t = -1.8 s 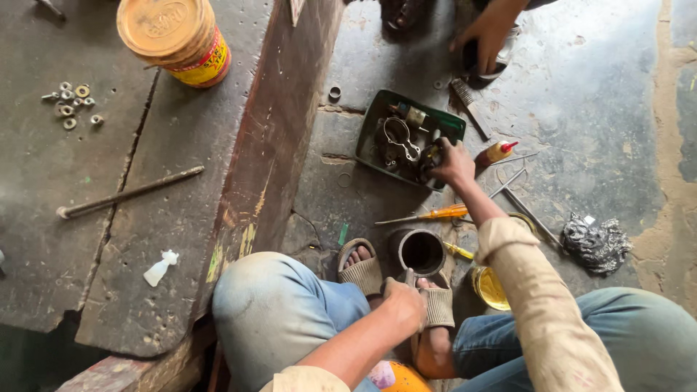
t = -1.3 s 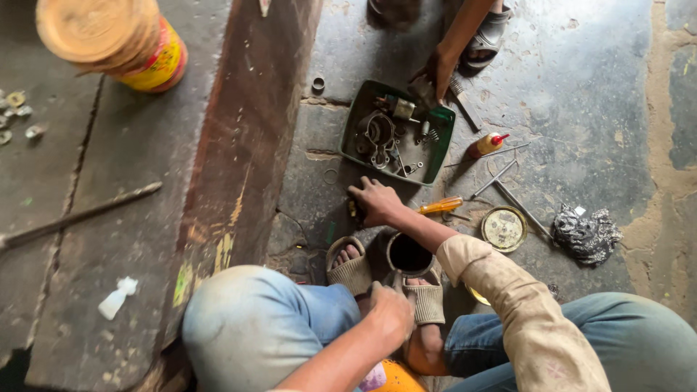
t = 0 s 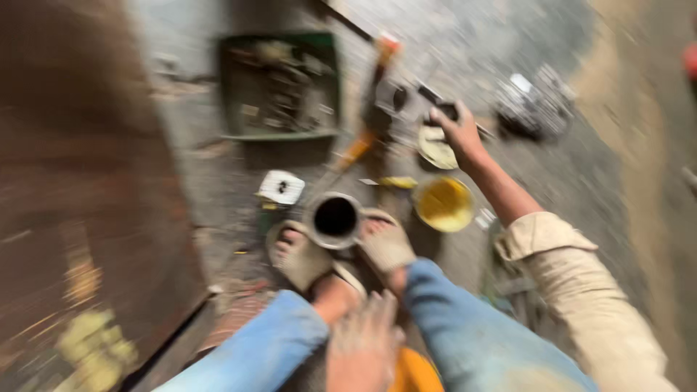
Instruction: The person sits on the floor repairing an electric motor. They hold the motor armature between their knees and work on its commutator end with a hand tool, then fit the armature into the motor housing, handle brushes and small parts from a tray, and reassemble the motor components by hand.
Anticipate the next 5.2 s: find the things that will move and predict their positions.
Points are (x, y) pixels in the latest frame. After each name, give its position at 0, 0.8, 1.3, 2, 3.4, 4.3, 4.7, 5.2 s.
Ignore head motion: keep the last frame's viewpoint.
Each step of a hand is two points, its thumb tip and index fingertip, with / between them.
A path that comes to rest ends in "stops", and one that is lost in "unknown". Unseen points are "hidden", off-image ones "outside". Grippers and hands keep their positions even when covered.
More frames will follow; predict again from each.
motor armature with shaft and pinion: hidden (492, 181) (283, 140) (315, 151) (307, 154) (305, 150) (285, 156) (297, 212)
round metal end cap: (290, 93) (290, 93) (281, 87) (316, 140) (307, 149) (307, 143) (318, 99) (325, 96)
left hand: (398, 332)/(385, 294) (430, 221)/(445, 175) (312, 143)/(290, 122) (329, 152)/(308, 132) (328, 153)/(311, 134) (324, 148)/(300, 129) (312, 148)/(293, 135) (294, 215)/(282, 200)
right hand: (424, 111)/(433, 103) (486, 198)/(492, 186) (309, 109)/(268, 62) (318, 172)/(328, 126) (311, 177)/(303, 119) (304, 175)/(302, 113) (302, 119)/(322, 71) (356, 178)/(352, 178)

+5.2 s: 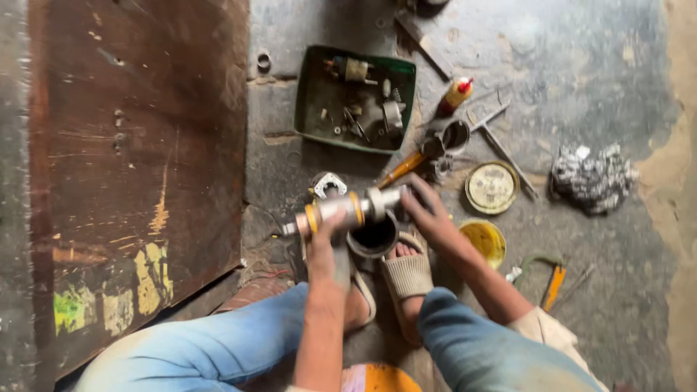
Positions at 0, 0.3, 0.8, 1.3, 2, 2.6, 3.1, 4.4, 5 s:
motor armature with shaft and pinion: (340, 213) (350, 232) (371, 236) (377, 235) (377, 227) (378, 227) (375, 227) stops
metal T-handle wrench: (503, 152) (503, 152) (498, 145) (499, 153) (694, 153) (448, 260) (468, 251) (501, 268) (514, 281)
left hand: (338, 214)/(329, 199) (333, 228)/(329, 225) (376, 254)/(352, 209) (362, 246)/(376, 195) (378, 222)/(390, 185) (383, 220)/(387, 202) (391, 226)/(391, 204) (388, 213)/(391, 203) (388, 214)/(391, 205)
right hand: (400, 197)/(396, 197) (395, 238)/(395, 219) (510, 162)/(523, 154) (498, 193)/(520, 153) (668, 235)/(656, 241) (455, 294)/(457, 295) (461, 299)/(462, 298) (460, 304)/(464, 292) (462, 307)/(462, 313)

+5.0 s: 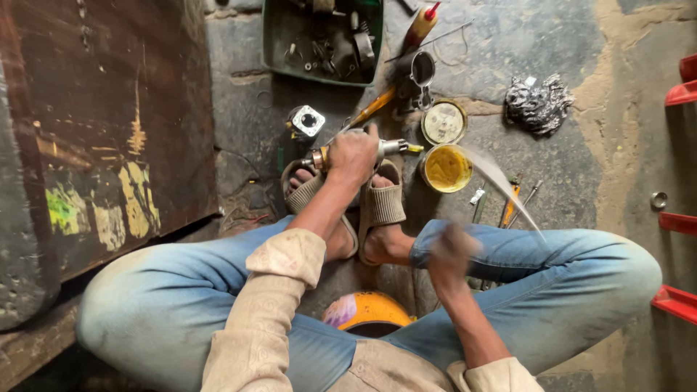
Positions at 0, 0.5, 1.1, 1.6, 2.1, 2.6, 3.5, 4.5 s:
brush holder plate: (308, 120) (308, 120) (305, 120) (302, 120) (303, 119) (301, 120) (263, 129) (270, 123)
metal T-handle wrench: (485, 185) (521, 140) (498, 146) (497, 154) stops
left hand: (365, 147)/(368, 138) (370, 143)/(369, 131) (361, 100)/(341, 85) (316, 129)/(302, 94) (316, 127)/(303, 101) (319, 129)/(289, 88) (258, 121)/(253, 101) (264, 118)/(256, 90)
right hand: (440, 221)/(440, 227) (511, 149)/(507, 160) (483, 126)/(487, 130) (356, 90)/(362, 83) (338, 114)/(346, 113) (339, 110)/(346, 112) (290, 112)/(285, 102) (366, 114)/(359, 59)

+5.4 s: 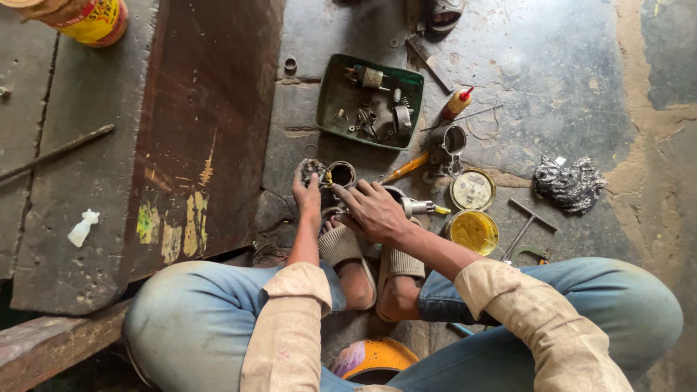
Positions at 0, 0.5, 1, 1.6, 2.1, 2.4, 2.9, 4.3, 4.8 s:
left hand: (315, 165)/(306, 148) (313, 157)/(311, 151) (311, 157)/(313, 154) (308, 146)/(320, 154) (316, 147)/(327, 141) (314, 146)/(327, 148) (315, 161)/(307, 151) (233, 326)/(230, 323) outside
right hand: (334, 218)/(333, 178) (337, 177)/(331, 156) (304, 170)/(296, 143) (504, 140)/(512, 123) (541, 354)/(550, 369) (483, 375)/(499, 383) (573, 144)/(561, 144) unknown

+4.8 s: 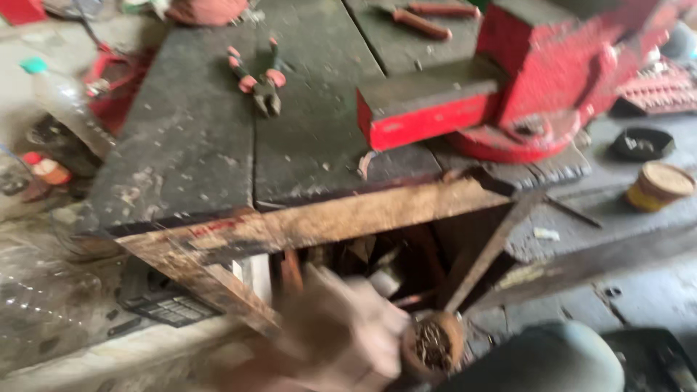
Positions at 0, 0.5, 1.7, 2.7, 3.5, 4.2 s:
brush holder plate: hidden hidden (557, 352) (567, 364) (557, 356) (555, 359)
pliers with pink and black handles: (259, 81) (225, 86) outside (604, 385) outside outside
left hand: (378, 309)/(406, 276) (237, 110)/(274, 78) (559, 316)/(550, 323) (575, 341)/(584, 359) (561, 330)/(578, 348) (561, 337)/(574, 339)

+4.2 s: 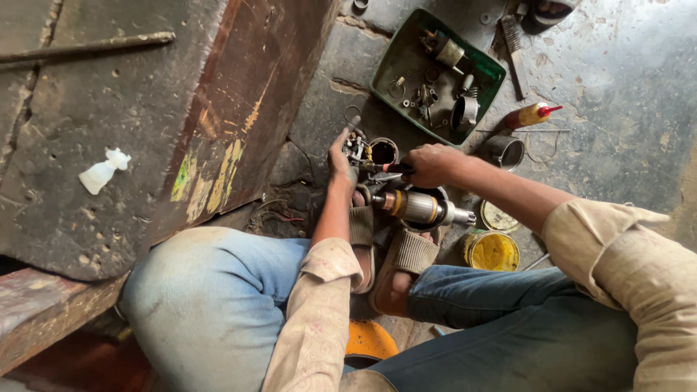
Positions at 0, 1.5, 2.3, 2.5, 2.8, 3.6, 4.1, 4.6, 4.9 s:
pliers with pink and black handles: (389, 168) (381, 163) (378, 150) (380, 149) (383, 149) (412, 132) hidden hidden hidden
left hand: (346, 122)/(357, 109) (334, 119)/(353, 114) (334, 121)/(357, 119) (333, 119)/(358, 119) (322, 122)/(357, 118) (329, 115)/(353, 118) (355, 101)/(368, 107) stops
right hand: (400, 178)/(406, 176) (411, 173)/(400, 154) (412, 159)/(393, 135) (415, 155)/(392, 130) (404, 156)/(395, 135) (402, 147)/(413, 122) (370, 142)/(361, 117) (379, 145)/(363, 124) (376, 144)/(366, 126)

